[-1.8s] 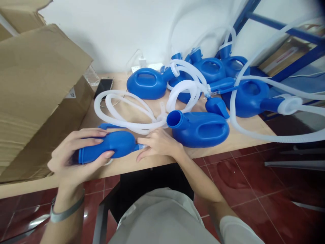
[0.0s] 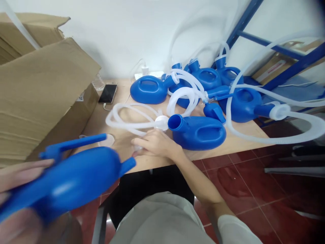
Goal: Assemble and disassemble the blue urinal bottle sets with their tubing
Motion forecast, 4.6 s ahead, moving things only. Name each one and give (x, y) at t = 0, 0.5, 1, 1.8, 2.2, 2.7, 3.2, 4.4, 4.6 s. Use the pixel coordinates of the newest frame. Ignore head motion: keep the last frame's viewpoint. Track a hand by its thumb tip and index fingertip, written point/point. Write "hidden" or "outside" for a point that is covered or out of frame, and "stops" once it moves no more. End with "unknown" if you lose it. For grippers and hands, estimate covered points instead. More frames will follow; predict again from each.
small blue urinal cup with handle: hidden (109, 181) (141, 185) (159, 149) (156, 144) (162, 145) (168, 150) (143, 153) (104, 163)
coiled white tube with cap: (135, 118) (126, 115) stops
white sealing ring: (112, 157) (112, 157) (112, 157) (115, 154) (128, 140) (155, 131) (163, 135) (134, 139) (95, 147)
right hand: (132, 149)/(137, 141) (136, 149)/(135, 135) (137, 206)/(136, 164) (162, 153)/(159, 139) (164, 151)/(159, 135) (168, 146)/(157, 133) (172, 150)/(162, 135) (153, 154)/(148, 130) (152, 138)/(157, 124)

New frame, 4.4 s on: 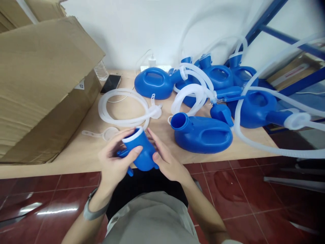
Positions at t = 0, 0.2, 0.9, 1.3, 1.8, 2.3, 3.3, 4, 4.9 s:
small blue urinal cup with handle: (141, 150) (100, 156) (94, 139) stops
large blue urinal bottle: (203, 134) (203, 134) (203, 134) (203, 134) (203, 134) (200, 134) (202, 136) (203, 137) (216, 189)
white sealing ring: (133, 135) (90, 140) (84, 125) stops
white sealing ring: (170, 119) (170, 119) (159, 135) (147, 148) (169, 153) (184, 116) (184, 117) (184, 119) (207, 124)
left hand: (140, 146)/(131, 134) (99, 142)/(92, 137) (78, 132)/(77, 127) (137, 163)/(141, 145) (176, 161)/(182, 153) (190, 119)/(186, 106) (186, 124)/(185, 104) (194, 121)/(183, 104) (214, 152)/(196, 111)
right hand: (151, 153)/(148, 127) (151, 136)/(159, 121) (162, 146)/(149, 133) (153, 159)/(140, 160) (176, 162)/(169, 157) (190, 138)/(192, 120) (202, 134)/(194, 127) (202, 133)/(194, 127) unknown

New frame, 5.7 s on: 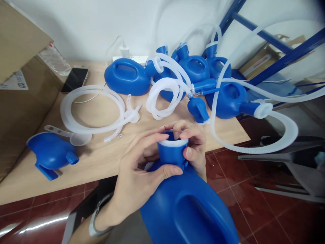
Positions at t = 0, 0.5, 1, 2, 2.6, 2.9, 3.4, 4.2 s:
small blue urinal cup with handle: (51, 150) (51, 150) (51, 150) (51, 150) (51, 150) (51, 150) (51, 150) (42, 159)
large blue urinal bottle: (184, 207) (191, 213) (191, 211) (173, 170) (165, 137) (172, 130) (175, 128) (175, 128)
white sealing ring: (35, 137) (35, 137) (35, 137) (35, 137) (35, 137) (35, 137) (35, 137) (43, 134)
white sealing ring: (173, 140) (177, 136) (173, 135) (129, 120) (133, 122) (146, 118) stops
left hand: (181, 167)/(169, 137) (188, 170)/(170, 130) (189, 173)/(162, 131) (149, 140)/(119, 124) (148, 131)/(129, 130) (108, 137)/(103, 127) (72, 150)/(64, 137) (63, 164)/(52, 150)
right hand: (182, 152)/(174, 139) (188, 161)/(179, 127) (183, 156)/(176, 127) (194, 184)/(165, 124) (173, 135)/(162, 122) (180, 128)/(170, 116) (126, 175)/(113, 166) (86, 152)/(89, 140)

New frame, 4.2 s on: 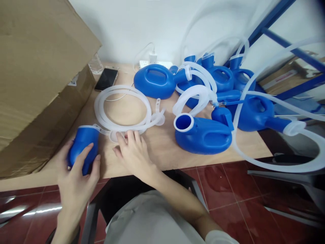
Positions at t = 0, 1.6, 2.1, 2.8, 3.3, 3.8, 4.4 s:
small blue urinal cup with handle: (84, 149) (149, 169) (143, 164) (137, 159) (147, 176) (138, 175) (135, 180)
white sealing ring: (89, 127) (182, 149) (172, 147) (154, 142) (158, 154) (146, 163) (144, 170)
translucent lid with strap: (116, 136) (183, 155) (170, 142) (156, 137) (155, 146) (144, 151) hidden
left hand: (98, 156)/(93, 143) (140, 180)/(136, 156) (130, 174)/(130, 151) (115, 165)/(130, 146) (136, 178)/(135, 141) (143, 173)/(129, 137) (139, 175)/(121, 137)
right hand: (115, 148)/(118, 136) (190, 148)/(182, 144) (186, 143)/(156, 130) (168, 141)/(144, 136) (161, 156)/(148, 143) (151, 164)/(135, 155) unknown

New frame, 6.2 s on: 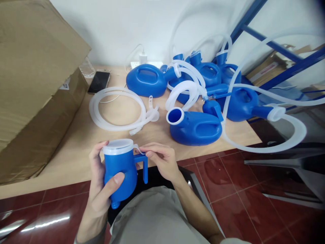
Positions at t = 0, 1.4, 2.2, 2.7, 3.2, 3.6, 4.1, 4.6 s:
small blue urinal cup with handle: (120, 172) (122, 178) (119, 182) (118, 185) (118, 188) (118, 187) (119, 185) (117, 188)
white sealing ring: (118, 150) (120, 157) (113, 164) (112, 167) (113, 172) (113, 170) (113, 169) (111, 172)
translucent lid with strap: (118, 145) (120, 150) (113, 156) (112, 158) (113, 161) (113, 160) (113, 159) (111, 163)
left hand: (122, 167)/(107, 142) (120, 177)/(107, 146) (119, 182)/(97, 152) (118, 185)/(97, 154) (118, 191)/(94, 159) (120, 187)/(95, 157) (122, 187)/(97, 157) (119, 193)/(91, 162)
right hand: (143, 153)/(137, 149) (147, 165)/(145, 159) (141, 177)/(146, 161) (138, 176)/(144, 163) (140, 174)/(145, 164) (141, 170)/(143, 163) (140, 168)/(138, 164) (139, 173)/(138, 166)

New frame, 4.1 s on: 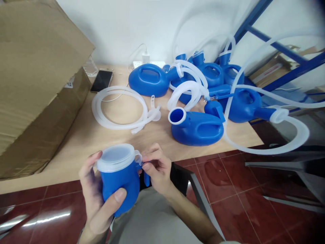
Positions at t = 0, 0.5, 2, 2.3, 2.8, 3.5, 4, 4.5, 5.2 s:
small blue urinal cup with handle: (120, 182) (118, 185) (105, 143) (98, 140) (80, 134) stops
large blue urinal bottle: (197, 128) (197, 128) (197, 128) (197, 128) (197, 128) (194, 128) (192, 128) (193, 128) (190, 131)
coiled white tube with cap: (121, 108) (121, 108) (124, 108) (123, 108) (123, 108) (124, 101) (131, 101) (131, 99) (147, 92)
white sealing ring: (116, 166) (114, 170) (86, 143) (78, 138) (72, 130) stops
translucent lid with strap: (116, 157) (114, 160) (83, 143) (76, 138) (69, 131) stops
left hand: (125, 184)/(100, 154) (121, 190)/(94, 158) (111, 145)/(79, 146) (100, 142)/(63, 137) (126, 128)/(126, 118) (147, 110)/(145, 100) (142, 109)/(149, 100) (126, 99)/(145, 92) (163, 127)/(170, 107)
right hand: (142, 166)/(140, 162) (141, 171)/(140, 165) (140, 137)/(140, 135) (138, 141)/(134, 137) (163, 167)/(154, 160) (195, 131)/(196, 119) (188, 130)/(188, 115) (188, 129)/(188, 116) (183, 131)/(183, 118)

